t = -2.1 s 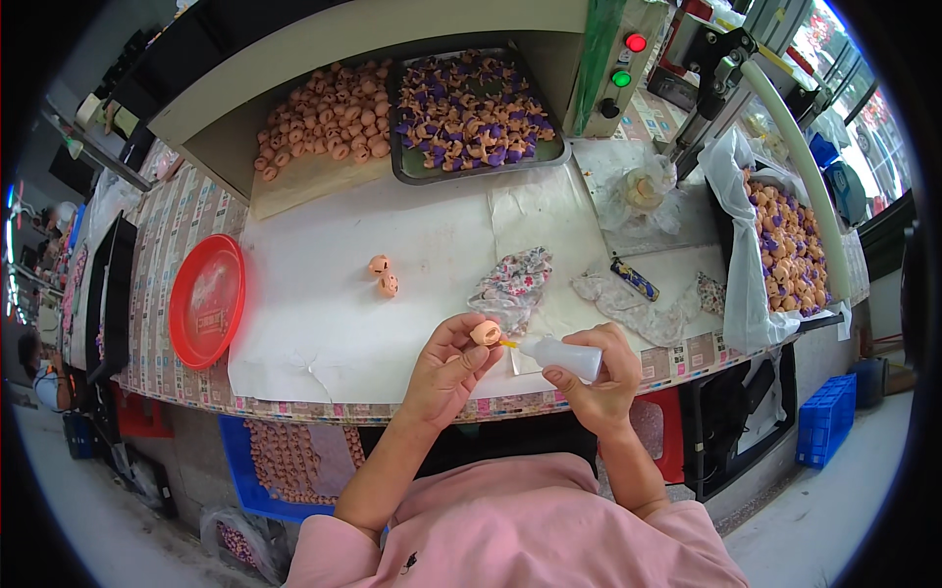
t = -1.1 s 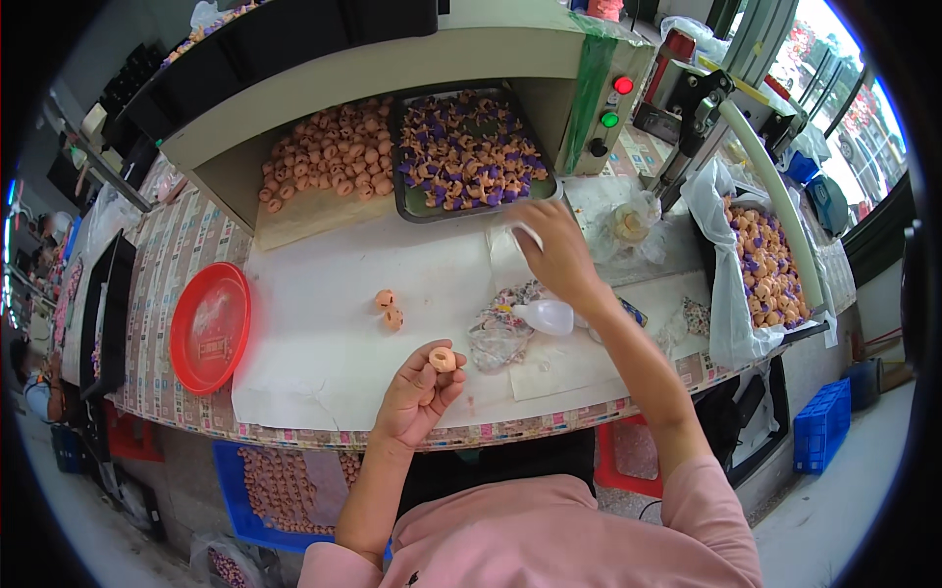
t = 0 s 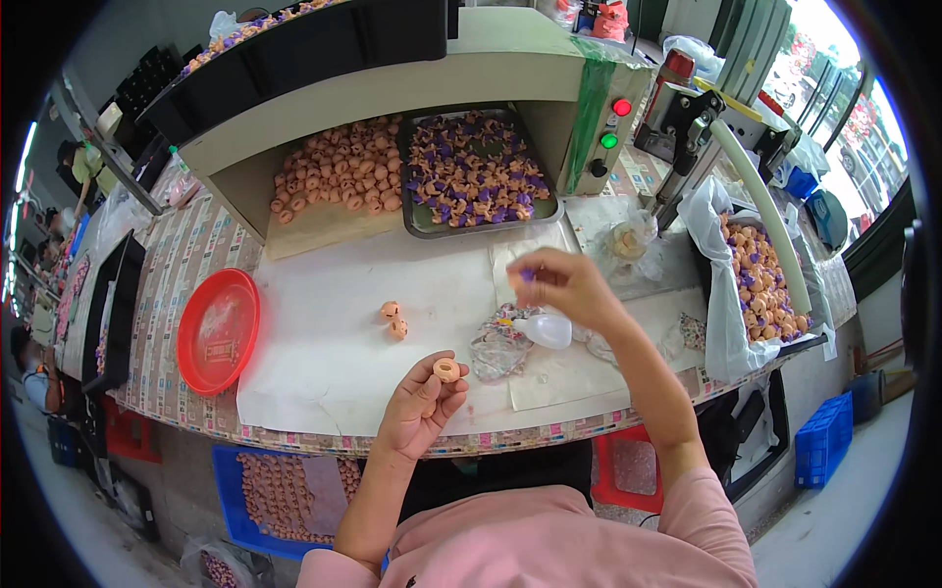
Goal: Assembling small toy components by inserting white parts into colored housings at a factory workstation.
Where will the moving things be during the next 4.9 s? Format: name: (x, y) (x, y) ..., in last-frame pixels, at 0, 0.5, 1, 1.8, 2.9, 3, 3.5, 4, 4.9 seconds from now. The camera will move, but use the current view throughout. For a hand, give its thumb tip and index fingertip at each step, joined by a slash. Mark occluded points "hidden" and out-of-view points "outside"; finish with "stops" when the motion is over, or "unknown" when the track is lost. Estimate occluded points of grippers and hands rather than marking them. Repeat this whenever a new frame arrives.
white press lever handle: (765, 206) (765, 206) (765, 206) (765, 206) (765, 206) (765, 206) (765, 206) (765, 206) (816, 154)
peach doll head: (446, 370) (496, 384) (515, 398) (529, 411) (483, 367) (496, 360) (542, 311) (635, 245) (640, 248)
purple and peach doll body: (521, 276) (535, 378) (544, 390) (560, 403) (521, 348) (536, 339) (611, 293) (666, 237) (671, 239)
assembled purple and peach doll: (627, 240) (627, 240) (627, 240) (627, 240) (640, 244) (646, 252) (763, 283) hidden hidden
left hand: (434, 377)/(449, 354) (498, 392)/(503, 369) (517, 397)/(525, 387) (541, 408)/(545, 402) (523, 368)/(527, 344) (539, 362)/(544, 338) (618, 311)/(618, 295) (679, 247)/(670, 237) (674, 255)/(669, 238)
right hand: (522, 283)/(514, 265) (535, 391)/(528, 366) (544, 401)/(540, 378) (563, 413)/(555, 392) (663, 262)/(666, 243) (673, 262)/(676, 245) (779, 287)/(785, 274) (762, 310)/(761, 295) (870, 150)/(857, 135)

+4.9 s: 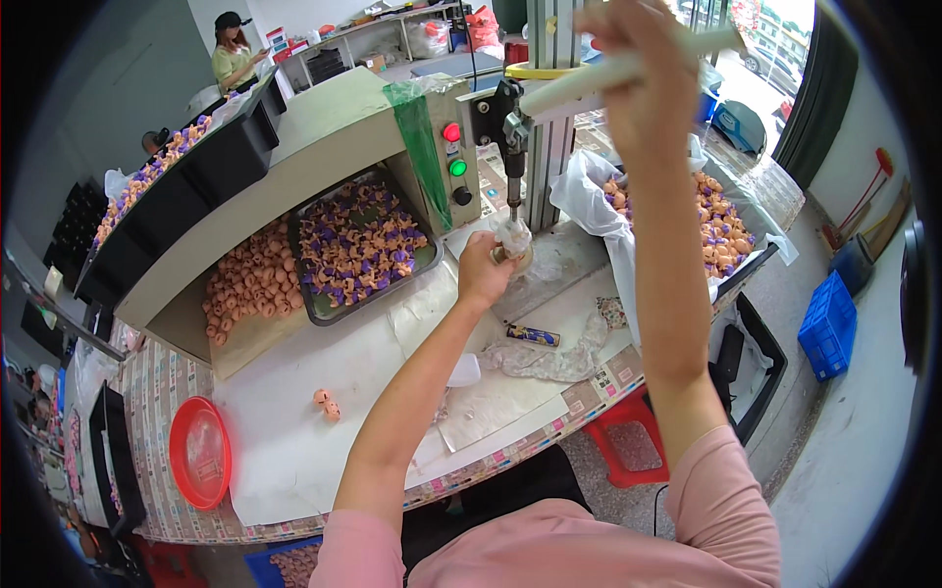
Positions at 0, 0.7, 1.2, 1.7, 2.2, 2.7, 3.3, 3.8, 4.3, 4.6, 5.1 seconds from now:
white glue bottle with yellow nozzle: (464, 370) (440, 367) (466, 391) (476, 413) (473, 416) (478, 426) (484, 423) (461, 388) (448, 368) stops
white press lever handle: (618, 73) (577, 164) stops
peach doll head: hidden (355, 380) (339, 448) (355, 448) (357, 448) (360, 448) (362, 448) (362, 446) (354, 450) (349, 453) (365, 445)
purple and peach doll body: hidden hidden hidden hidden hidden hidden hidden hidden hidden (321, 302) (373, 444)
left hand: (513, 261)/(503, 246) (346, 380)/(355, 363) (333, 453)/(338, 431) (350, 455)/(353, 435) (354, 456)/(355, 437) (364, 459)/(355, 439) stops
right hand: (613, 19)/(591, 17) (428, 387)/(421, 358) (386, 436)/(393, 407) (386, 454)/(398, 426) (388, 453)/(399, 427) (392, 457)/(402, 434) (401, 454)/(412, 432) (401, 418)/(408, 400) (348, 323)/(341, 307) (326, 310)/(325, 298) (381, 449)/(367, 437)

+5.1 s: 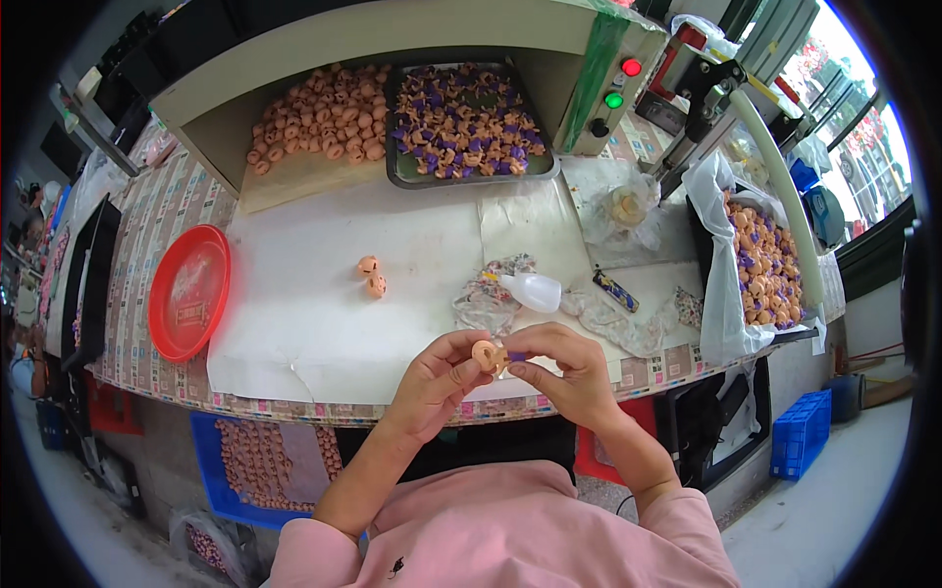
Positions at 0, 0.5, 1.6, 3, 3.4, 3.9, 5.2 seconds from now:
white glue bottle with yellow nozzle: (533, 291) (533, 291) (533, 291) (533, 291) (533, 291) (533, 291) (528, 338)
white press lever handle: (784, 184) (784, 184) (772, 68) (746, 41) (746, 41) (860, 153) (789, 185)
peach doll head: (486, 354) (515, 382) (568, 377) (675, 213) (680, 220) (675, 215) (634, 207)
purple and peach doll body: (511, 357) (534, 378) (577, 359) (672, 199) (682, 210) hidden hidden
peach doll head: (368, 266) (368, 266) (368, 266) (368, 266) (368, 266) (368, 266) (403, 306)
peach doll head: (375, 287) (375, 287) (375, 287) (375, 287) (375, 287) (375, 287) (388, 344)
left hand: (475, 362)/(485, 332) (515, 390)/(518, 363) (566, 382)/(563, 359) (682, 218)/(670, 213) (678, 224)/(676, 206) (667, 224)/(667, 202) (380, 307)/(399, 295)
right hand: (516, 367)/(509, 345) (543, 391)/(540, 375) (805, 68)/(807, 52) (788, 280)/(791, 265) (799, 201)/(809, 186) unknown

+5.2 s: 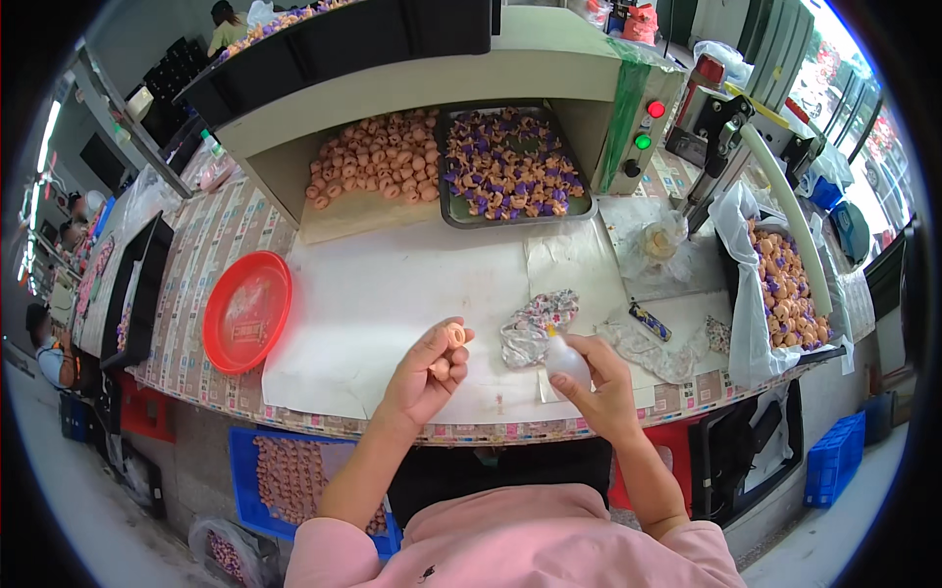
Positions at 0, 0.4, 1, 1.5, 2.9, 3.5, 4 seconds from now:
white glue bottle with yellow nozzle: (567, 363) (573, 385) (566, 383) (572, 393) (575, 329) stops
peach doll head: (455, 335) (495, 363) (502, 366) (505, 367) (483, 370) (488, 371) (518, 377)
purple and peach doll body: hidden hidden hidden hidden hidden (577, 198) (568, 367)
peach doll head: (440, 369) (477, 398) (481, 401) (483, 405) (470, 405) (471, 406) (496, 413)
left hand: (443, 331)/(458, 322) (485, 362)/(496, 350) (493, 368)/(500, 353) (505, 377)/(500, 357) (472, 367)/(491, 356) (475, 367)/(494, 355) (513, 376)/(527, 361)
right hand: (552, 377)/(567, 342) (551, 394)/(576, 370) (547, 391)/(570, 369) (558, 395)/(580, 376) (578, 267)/(579, 250) (582, 208)/(577, 201) (564, 373)/(566, 346)

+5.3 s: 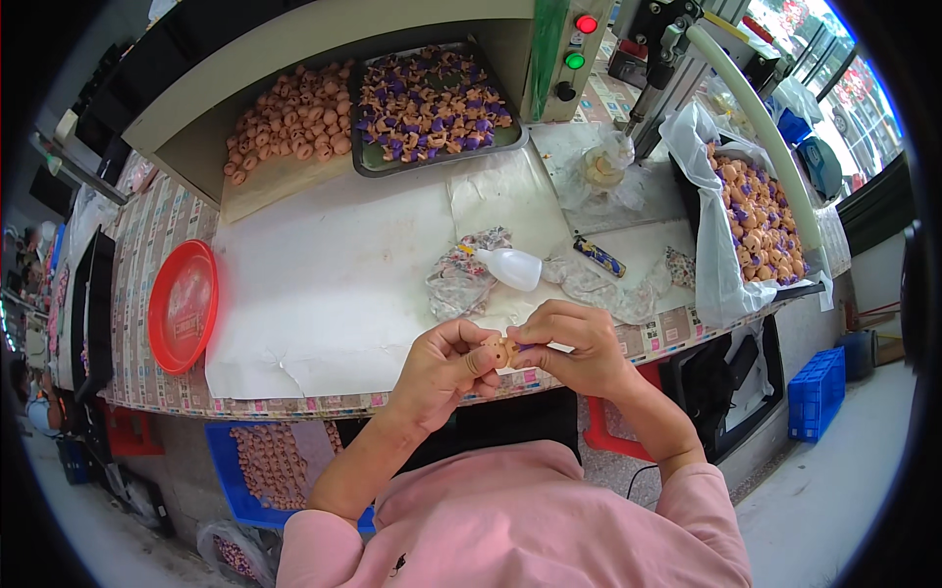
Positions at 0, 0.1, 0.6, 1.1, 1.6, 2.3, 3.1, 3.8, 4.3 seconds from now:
white press lever handle: (761, 125) (761, 125) (751, 30) outside outside outside (783, 3) (747, 102) (747, 102)
peach doll head: (602, 169) (602, 169) (602, 169) (614, 170) (786, 223) hidden hidden hidden hidden
purple and peach doll body: hidden hidden hidden (658, 164) (802, 226) hidden hidden hidden hidden
peach doll head: (495, 353) (498, 349) (484, 327) (432, 300) (490, 221) (624, 172) (595, 165) stops
purple and peach doll body: (514, 347) (525, 345) (510, 303) (444, 272) (527, 184) (642, 152) hidden hidden hidden
peach doll head: hidden hidden (480, 375) (431, 347) hidden hidden hidden (364, 266) (362, 289)
left hand: (490, 348)/(489, 343) (495, 347)/(495, 340) (498, 327)/(511, 307) (448, 298)/(457, 274) (536, 207)/(542, 196) (645, 166)/(638, 147) (518, 152)/(513, 125) (354, 253)/(378, 258) (355, 294)/(368, 268)
right hand: (521, 361)/(513, 334) (525, 360)/(519, 330) (782, 22)/(783, 0) (663, 172)/(665, 160) (797, 214)/(804, 211) (757, 209)/(755, 196) unknown

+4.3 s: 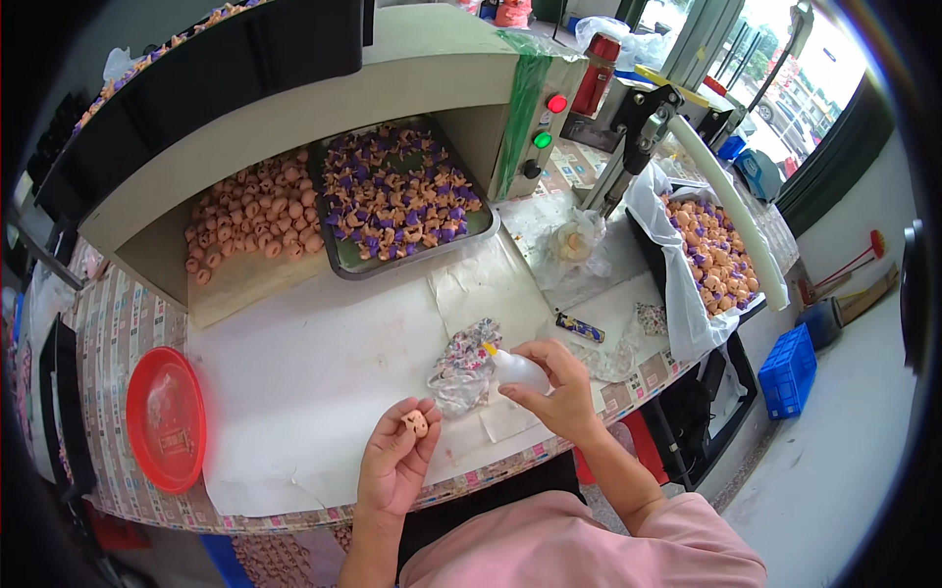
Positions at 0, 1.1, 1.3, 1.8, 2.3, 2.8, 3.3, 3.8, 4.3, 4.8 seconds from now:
white glue bottle with yellow nozzle: (521, 372) (515, 407) (520, 411) (522, 419) (522, 414) (496, 356) (512, 358) stops
peach doll head: (415, 423) (426, 417) (425, 417) (428, 417) (429, 417) (423, 424) (451, 436) (476, 445) (512, 425) (528, 444)
purple and peach doll body: hidden hidden hidden hidden hidden hidden hidden (522, 364) (537, 419) (544, 432)
left hand: (412, 430)/(413, 400) (416, 426)/(421, 402) (419, 427)/(419, 404) (432, 433)/(418, 411) (431, 432)/(420, 411) (422, 440)/(410, 415) (449, 455)/(439, 426) (477, 458)/(464, 427) (506, 433)/(507, 408) (527, 450)/(522, 425)
right hand: (502, 390)/(516, 357) (474, 440)/(499, 408) (483, 436)/(505, 409) (486, 442)/(508, 416) (491, 436)/(512, 411) (497, 368)/(506, 351) (443, 232)/(420, 216) (516, 368)/(521, 361) (540, 427)/(540, 413) (548, 441)/(548, 428)

